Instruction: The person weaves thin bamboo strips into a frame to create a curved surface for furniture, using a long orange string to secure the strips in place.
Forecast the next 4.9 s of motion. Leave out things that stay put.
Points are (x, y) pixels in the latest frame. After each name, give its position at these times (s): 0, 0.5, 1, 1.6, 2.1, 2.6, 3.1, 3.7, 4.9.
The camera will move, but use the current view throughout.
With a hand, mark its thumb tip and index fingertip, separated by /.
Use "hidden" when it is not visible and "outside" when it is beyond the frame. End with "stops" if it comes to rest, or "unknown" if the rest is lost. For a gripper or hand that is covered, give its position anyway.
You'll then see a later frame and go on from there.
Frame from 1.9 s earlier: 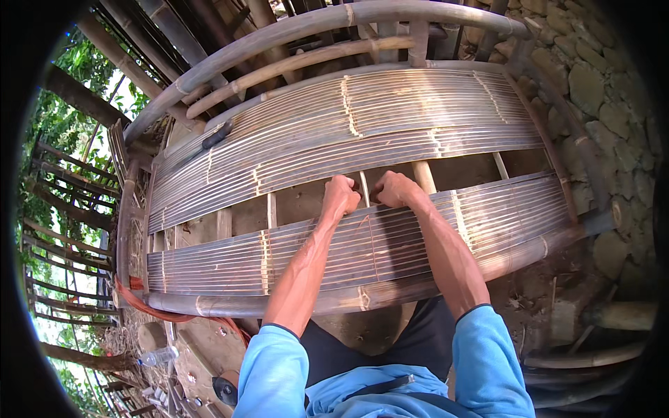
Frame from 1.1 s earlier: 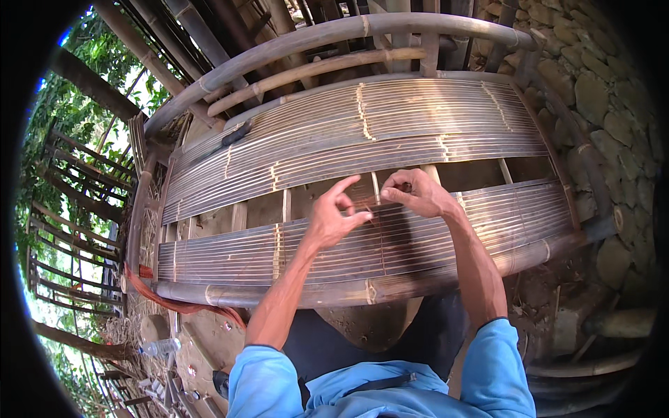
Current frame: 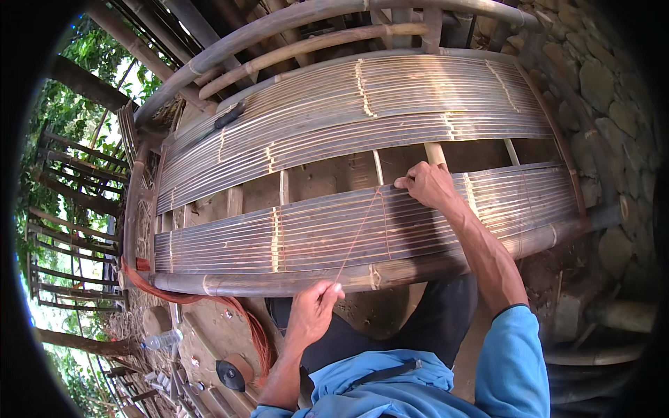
orange string: (358, 235) (344, 249) (339, 251) (325, 239) (380, 226) stops
orange string: (526, 199) (526, 199) (526, 199) (526, 199) (526, 199) (503, 222) (482, 163) (508, 155) hidden
left hand: (334, 288)/(332, 291) (290, 310)/(298, 331) (297, 320)/(301, 336) (294, 305)/(300, 325) (344, 252)/(326, 237) (510, 244)/(505, 228) (454, 157)/(448, 158) (505, 175)/(508, 157) (343, 238)/(335, 237)
right hand: (396, 181)/(412, 188) (372, 209)/(377, 193) (365, 250)/(367, 223) (521, 157)/(526, 164) (507, 227)/(524, 228) (525, 208)/(521, 195) (521, 161)/(513, 152) (517, 168)/(518, 166) (487, 279)/(493, 270)

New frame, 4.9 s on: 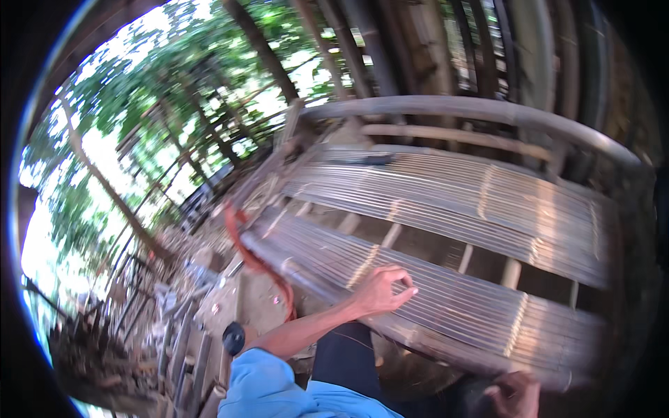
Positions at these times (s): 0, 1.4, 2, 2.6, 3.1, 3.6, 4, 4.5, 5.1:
orange string: hidden hidden hidden (555, 338) (555, 338) (527, 340) (521, 290) (553, 293) (552, 309)
thin bamboo strip: hidden (410, 231) (469, 260) (496, 275) (512, 279) (527, 283) stops
left hand: (415, 294)/(410, 290) (394, 265)/(388, 256) (408, 262)/(403, 249) (437, 265)/(427, 263) (433, 266)/(426, 265) (531, 345)/(531, 335) (507, 270)/(504, 275) (551, 290)/(551, 291) (540, 345)/(537, 342)
right hand: (497, 383)/(506, 380) (518, 262)/(522, 255) (562, 272)/(566, 271) (574, 297)/(583, 303) (578, 308)/(587, 310) (542, 330)/(545, 328) (564, 325)/(567, 326) (575, 295)/(572, 289) (547, 344)/(554, 345)

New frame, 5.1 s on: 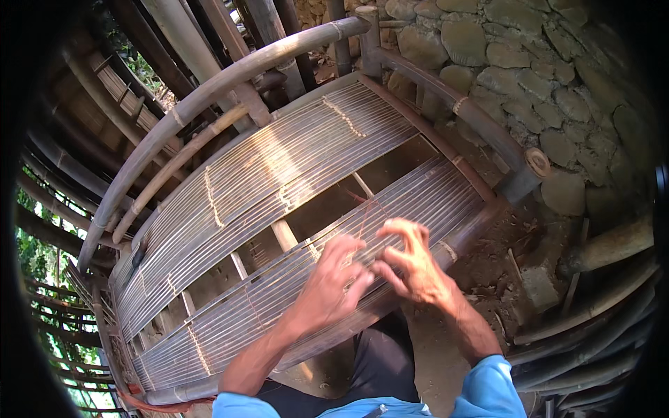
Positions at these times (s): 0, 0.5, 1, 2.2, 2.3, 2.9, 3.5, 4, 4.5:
orange string: (254, 308) (254, 308) (254, 308) (220, 355) (207, 326) (275, 266) (229, 338) (238, 365) (280, 378)
orange string: (364, 219) (365, 365) (387, 237) (387, 237) (387, 237) hidden hidden hidden hidden
left hand: (365, 281)/(359, 280) outside (236, 350)/(217, 356) (184, 394)/(187, 391) (162, 370)/(165, 368) (253, 270)/(255, 269) (210, 404)/(215, 408) outside outside
right hand: (376, 268)/(384, 262) (373, 343)/(396, 329) outside/(357, 403) (230, 346)/(229, 336) (225, 307)/(231, 301) (259, 259)/(265, 255) (254, 266)/(271, 257) (261, 268)/(275, 262) (208, 317)/(200, 305)

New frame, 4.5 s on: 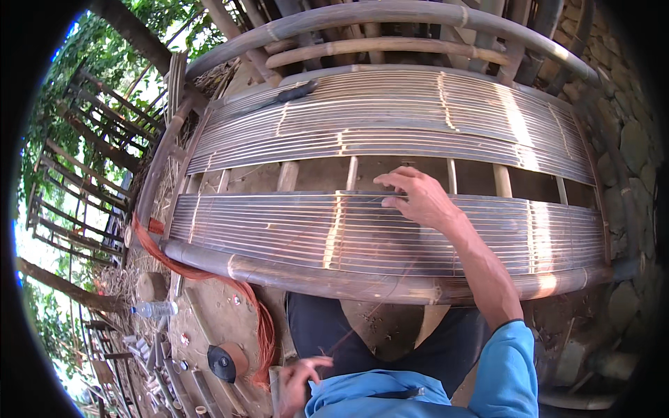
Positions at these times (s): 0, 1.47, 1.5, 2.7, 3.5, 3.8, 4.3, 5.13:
orange string: (376, 308) (345, 331) stops
orange string: (343, 230) (244, 225) (240, 222) (317, 218) (227, 300) (261, 284) (312, 243) (312, 243)
orange string: hidden (205, 221) (205, 221) (205, 221) (205, 221) (205, 221) (207, 230) (248, 214)
left hand: (309, 364)/(321, 378) (155, 248)/(164, 254) (142, 241)/(150, 244) (265, 234)/(261, 200) (147, 355)/(164, 366) (192, 318)/(198, 331) (201, 269)/(201, 263) (208, 185)/(208, 183)
right hand: (385, 201)/(382, 183) (325, 210)/(329, 209) (339, 196)/(341, 196) (379, 172)/(383, 169) (331, 235)/(353, 232) (312, 238)/(329, 239) (245, 190)/(265, 191) (248, 189)/(255, 177)

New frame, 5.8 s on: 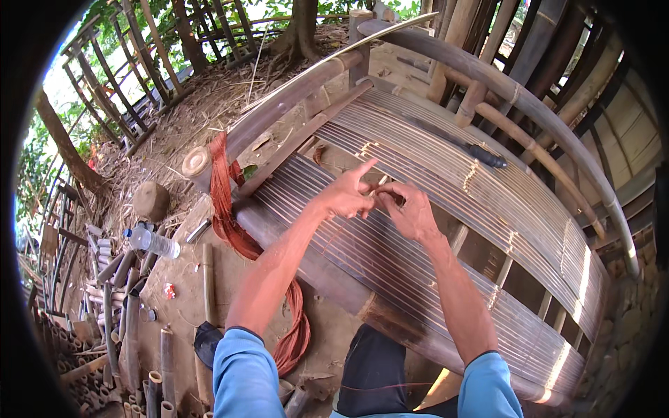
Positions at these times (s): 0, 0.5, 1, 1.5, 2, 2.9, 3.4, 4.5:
orange string: (374, 194) (331, 227) (327, 222) (347, 219) (342, 221) stops
thin bamboo strip: hidden hidden hidden hidden (466, 222) (452, 249) (499, 276) (492, 281)
left hand: (373, 201)/(377, 171) (186, 280)/(188, 269) (286, 254)/(275, 242) (263, 219)/(272, 248) (200, 233)/(210, 245) (265, 245)/(244, 241) (303, 227)/(293, 206) (440, 239)/(427, 236)
right hand: (383, 197)/(382, 190) (399, 214)/(404, 222) (394, 215)/(404, 229) (400, 213)/(408, 225) (497, 245)/(502, 235) (481, 273)/(482, 263) (492, 277)/(504, 262) (545, 319)/(547, 327)

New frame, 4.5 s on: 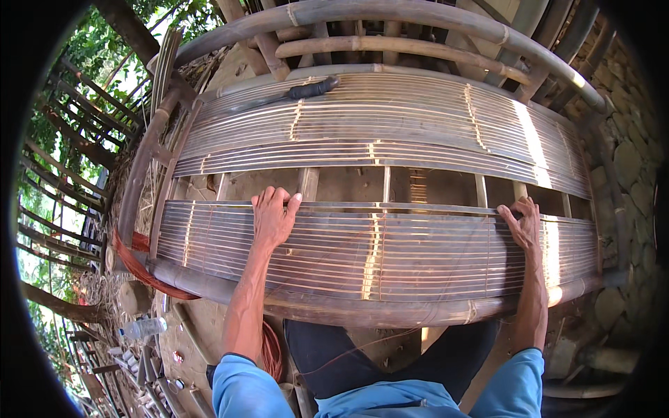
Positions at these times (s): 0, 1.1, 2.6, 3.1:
orange string: (378, 246) (331, 255) (340, 212) (288, 323)
left hand: (299, 198)/(289, 203) (264, 301)/(262, 307) (311, 238)/(312, 219) (190, 378)/(226, 394)
right hand: (498, 210)/(512, 217) (440, 175)/(447, 174) (402, 189)/(406, 187) (409, 203)/(418, 205)

